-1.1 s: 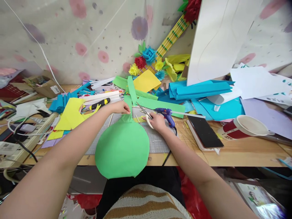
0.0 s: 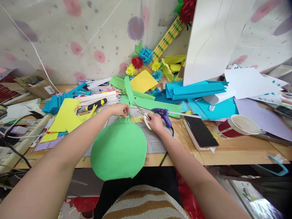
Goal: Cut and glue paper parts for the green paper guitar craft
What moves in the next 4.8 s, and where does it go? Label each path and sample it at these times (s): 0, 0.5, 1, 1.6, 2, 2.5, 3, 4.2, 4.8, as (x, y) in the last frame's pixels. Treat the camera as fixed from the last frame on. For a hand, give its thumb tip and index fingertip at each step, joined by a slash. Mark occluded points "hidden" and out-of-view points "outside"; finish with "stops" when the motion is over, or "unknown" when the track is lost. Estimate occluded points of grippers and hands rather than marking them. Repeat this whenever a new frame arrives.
thin wooden stick: (129, 114) (129, 114) (129, 112) (140, 113) (140, 112) (128, 114) stops
left hand: (125, 118)/(127, 114) (125, 118)/(127, 114) (125, 114)/(127, 110) (135, 118)/(137, 118) (136, 117)/(136, 118) (127, 115)/(126, 115) (125, 116)/(125, 115) (125, 116)/(126, 115) (128, 116)/(126, 115)

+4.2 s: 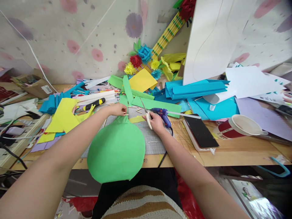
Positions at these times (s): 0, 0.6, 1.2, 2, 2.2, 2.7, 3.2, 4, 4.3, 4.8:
white-handled scissors: (147, 116) (147, 116) (147, 116) (147, 116) (147, 116) (143, 118) (140, 120) stops
thin wooden stick: (126, 114) (126, 114) (127, 113) (127, 115) (127, 114) (132, 111) stops
left hand: (124, 116)/(124, 115) (126, 116)/(124, 115) (126, 115)/(125, 114) (126, 116)/(125, 115) (126, 116)/(125, 115) (134, 113)/(132, 114) (136, 114)/(133, 114) stops
right hand: (143, 116)/(148, 120) (143, 116)/(148, 120) (143, 116)/(148, 120) (144, 116)/(148, 120) (143, 116)/(148, 120) (139, 121)/(144, 120) (136, 124)/(142, 123) (136, 124)/(141, 123) (136, 123)/(141, 123) (139, 122)/(142, 124)

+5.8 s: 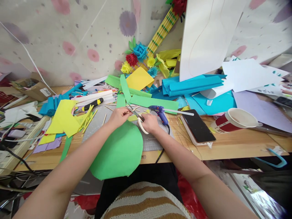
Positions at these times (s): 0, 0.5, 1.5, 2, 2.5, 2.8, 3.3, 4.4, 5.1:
left hand: (131, 113)/(132, 115) (130, 115)/(132, 118) (132, 115)/(131, 120) (132, 116)/(135, 115) (133, 116)/(133, 119) (132, 113)/(132, 115) (131, 116)/(133, 120) (131, 117)/(129, 122) (131, 117)/(131, 121)

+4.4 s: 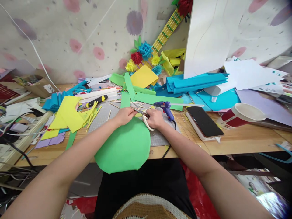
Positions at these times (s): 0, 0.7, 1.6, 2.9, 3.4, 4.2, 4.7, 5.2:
white-handled scissors: (144, 116) (145, 116) (147, 117) (145, 116) (145, 115) (153, 111) (145, 114) (146, 113)
thin wooden stick: (137, 111) (138, 111) (141, 113) (139, 110) (129, 108) (127, 109) hidden hidden
left hand: (137, 112)/(134, 118) (137, 112)/(136, 117) (139, 116)/(139, 119) (137, 114)/(135, 117) (128, 110)/(129, 113) (129, 106)/(127, 113) (109, 102)/(109, 103) (112, 106)/(111, 107)
right hand: (144, 117)/(147, 117) (144, 117)/(146, 116) (146, 118)/(148, 116) (144, 117)/(146, 116) (146, 119)/(151, 112) (125, 103)/(128, 112) (147, 115)/(150, 114) (150, 117)/(150, 116)

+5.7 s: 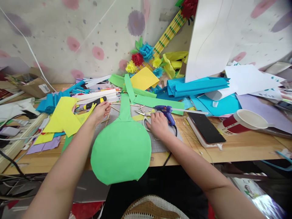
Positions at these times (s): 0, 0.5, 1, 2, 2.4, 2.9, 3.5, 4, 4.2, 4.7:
white-handled scissors: (146, 117) (145, 112) (127, 112) (129, 114) stops
thin wooden stick: (108, 117) (114, 111) (118, 108) (122, 111) (124, 111) stops
left hand: (111, 103)/(111, 105) (117, 109)/(116, 110) (121, 110)/(120, 111) (123, 112)/(121, 113) (125, 113)/(122, 113) (125, 113)/(125, 116) (125, 113)/(126, 116) (125, 113)/(125, 118) stops
right hand: (146, 122)/(152, 118) (146, 114)/(149, 113) (126, 119)/(131, 110) (129, 116)/(132, 113) (131, 116)/(134, 114) stops

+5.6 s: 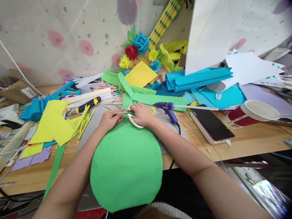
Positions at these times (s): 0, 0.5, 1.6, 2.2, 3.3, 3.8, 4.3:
white-handled scissors: (129, 114) (130, 113) (130, 114) (129, 115) (136, 113) (146, 117) (155, 121)
thin wooden stick: (122, 114) (122, 112) (123, 113) (123, 115) (117, 113) (120, 114) (131, 113)
left hand: (123, 114)/(123, 117) (122, 112)/(122, 118) (124, 114)/(124, 118) (124, 114)/(124, 118) (115, 108)/(116, 111) (120, 110)/(118, 115) (131, 113)/(129, 116)
right hand: (129, 117)/(130, 112) (130, 115)/(133, 113) (130, 116)/(132, 113) (131, 117)/(132, 114) (133, 115)/(138, 110) (145, 122)/(153, 118) (130, 106)/(131, 114)

